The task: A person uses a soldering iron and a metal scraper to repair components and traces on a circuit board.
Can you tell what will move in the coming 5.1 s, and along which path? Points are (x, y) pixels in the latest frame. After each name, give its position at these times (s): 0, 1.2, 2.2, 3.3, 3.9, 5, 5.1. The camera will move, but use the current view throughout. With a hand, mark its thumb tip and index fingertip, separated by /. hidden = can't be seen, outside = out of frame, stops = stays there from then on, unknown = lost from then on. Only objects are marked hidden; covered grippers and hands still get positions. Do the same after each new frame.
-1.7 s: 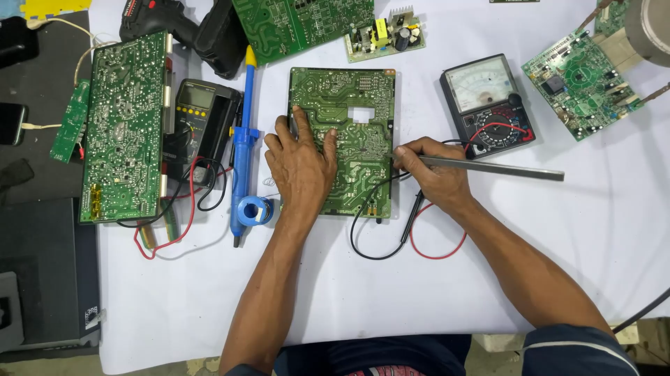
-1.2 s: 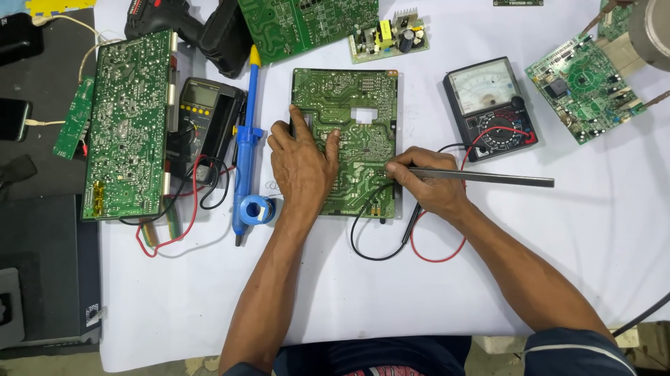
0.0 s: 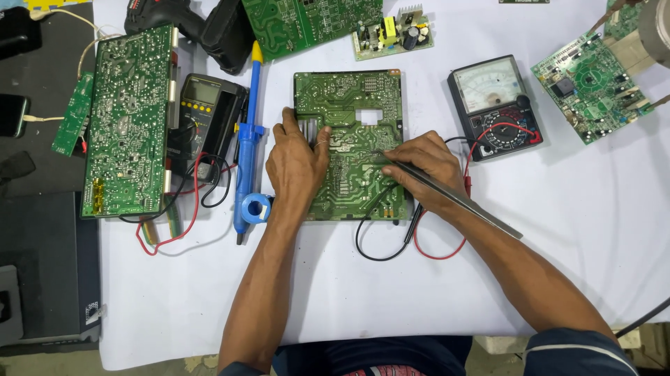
long metal scraper: (450, 194) (450, 200) (439, 210) (436, 217) (429, 217) (434, 219) (439, 216)
right hand: (382, 167)/(386, 157) (380, 167)/(381, 166) (363, 186)/(364, 183) (357, 200)/(357, 199) (358, 188)/(357, 185) (359, 195)/(359, 193) (358, 199)/(359, 199)

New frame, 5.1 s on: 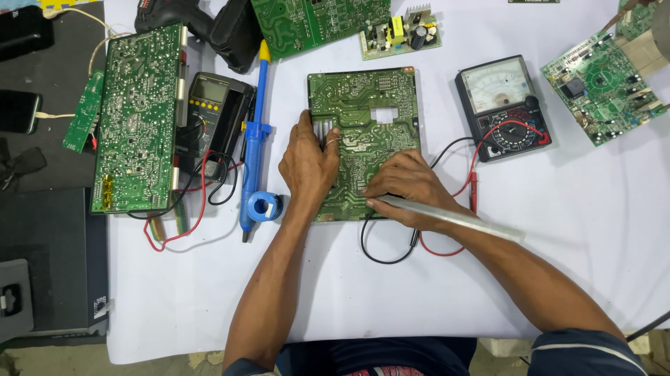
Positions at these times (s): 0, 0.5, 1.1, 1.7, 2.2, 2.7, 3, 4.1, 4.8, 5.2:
green circuit board with square cutout: (364, 144) (365, 145) (366, 144) (366, 145) (366, 145) (363, 145) (355, 137) (352, 130) stops
long metal scraper: (445, 216) (430, 224) (426, 221) (438, 225) (439, 219) (448, 226) (452, 224) (451, 213) (461, 196) (466, 200)
left hand: (334, 132)/(303, 112) (334, 132)/(303, 113) (336, 132)/(305, 113) (336, 132)/(305, 113) (336, 131)/(305, 112) (332, 132)/(303, 115) (322, 127)/(293, 113) (324, 118)/(293, 113) stops
right hand: (364, 198)/(365, 198) (361, 191)/(358, 189) (360, 186)/(357, 183) (365, 196)/(362, 195) (362, 195)/(362, 195) (371, 191)/(374, 191) (374, 193)/(375, 193) (399, 156)/(400, 155) (409, 140)/(411, 137) (406, 147)/(411, 147)

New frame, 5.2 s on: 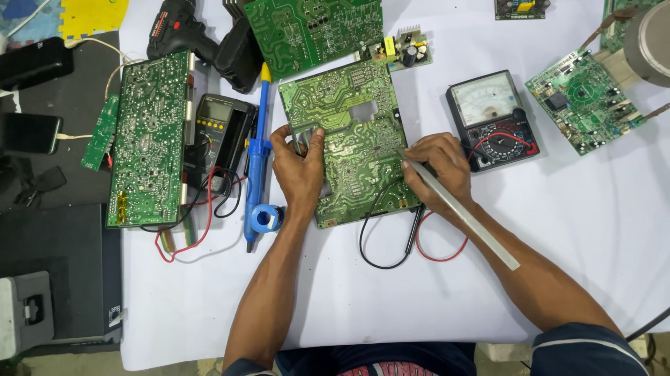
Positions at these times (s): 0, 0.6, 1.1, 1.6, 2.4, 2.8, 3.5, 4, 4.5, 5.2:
long metal scraper: (460, 211) (449, 206) (453, 224) (446, 228) (458, 218) (465, 214) (474, 208) (472, 198) (477, 192) (417, 161)
left hand: (322, 132)/(297, 130) (318, 136)/(292, 134) (318, 140)/(292, 140) (316, 140)/(290, 139) (314, 139)/(291, 138) (307, 136)/(286, 131) (311, 135)/(288, 129) (312, 136)/(287, 129) (313, 136)/(289, 129) (314, 145)/(294, 127)
right hand: (401, 161)/(406, 161) (392, 160)/(394, 157) (388, 169)/(391, 169) (386, 172)/(390, 171) (404, 158)/(407, 158) (407, 159)/(410, 156) (415, 153)/(420, 153) (410, 147)/(417, 147) (415, 143)/(421, 143) (412, 166)/(432, 193)

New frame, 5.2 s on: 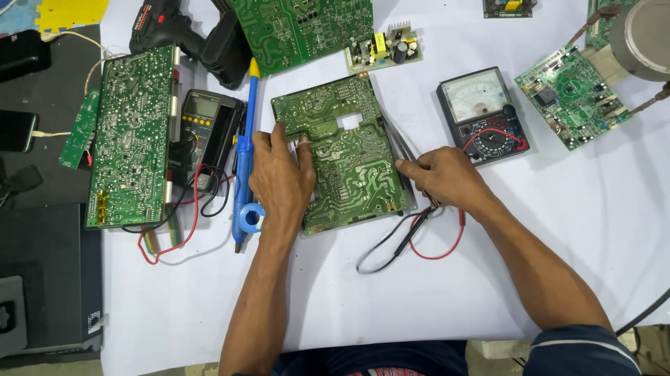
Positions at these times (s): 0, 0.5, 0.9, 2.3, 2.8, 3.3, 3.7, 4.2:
orange soldering iron: hidden hidden hidden hidden (475, 158) (441, 170) stops
black multimeter probe: (412, 230) (429, 233) stops
thin solder wire: hidden (280, 198) (280, 198) (273, 169) stops
left hand: (302, 142)/(281, 123) (357, 182)/(358, 183) (364, 192)/(366, 180) (342, 147)/(339, 149) (347, 151)/(342, 153) stops
right hand: (402, 162)/(421, 189) (371, 183)/(374, 183) (373, 192)/(377, 196) unknown

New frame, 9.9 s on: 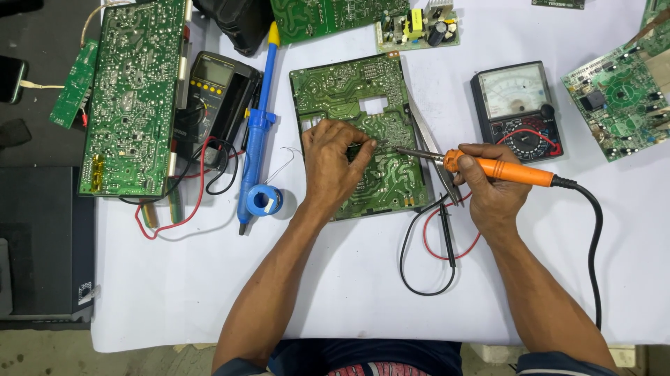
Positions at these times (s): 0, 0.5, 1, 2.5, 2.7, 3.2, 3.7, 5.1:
orange soldering iron: (478, 166) (473, 169) (471, 168) (461, 176) (450, 180) (449, 180) (454, 184) (447, 187)
left hand: (372, 141)/(366, 145) (369, 143)/(364, 146) (366, 142)/(361, 145) (358, 148)/(356, 147) (354, 152)/(352, 151) (351, 154)/(348, 151) (348, 160)/(347, 156) (347, 165)/(344, 161)
right hand: (462, 156)/(466, 153) (457, 159)/(461, 155) (456, 159)/(458, 155) (449, 169)/(453, 162) (435, 177)/(439, 168) (435, 177)/(440, 167) (437, 181)/(440, 172) (430, 185)/(431, 176)

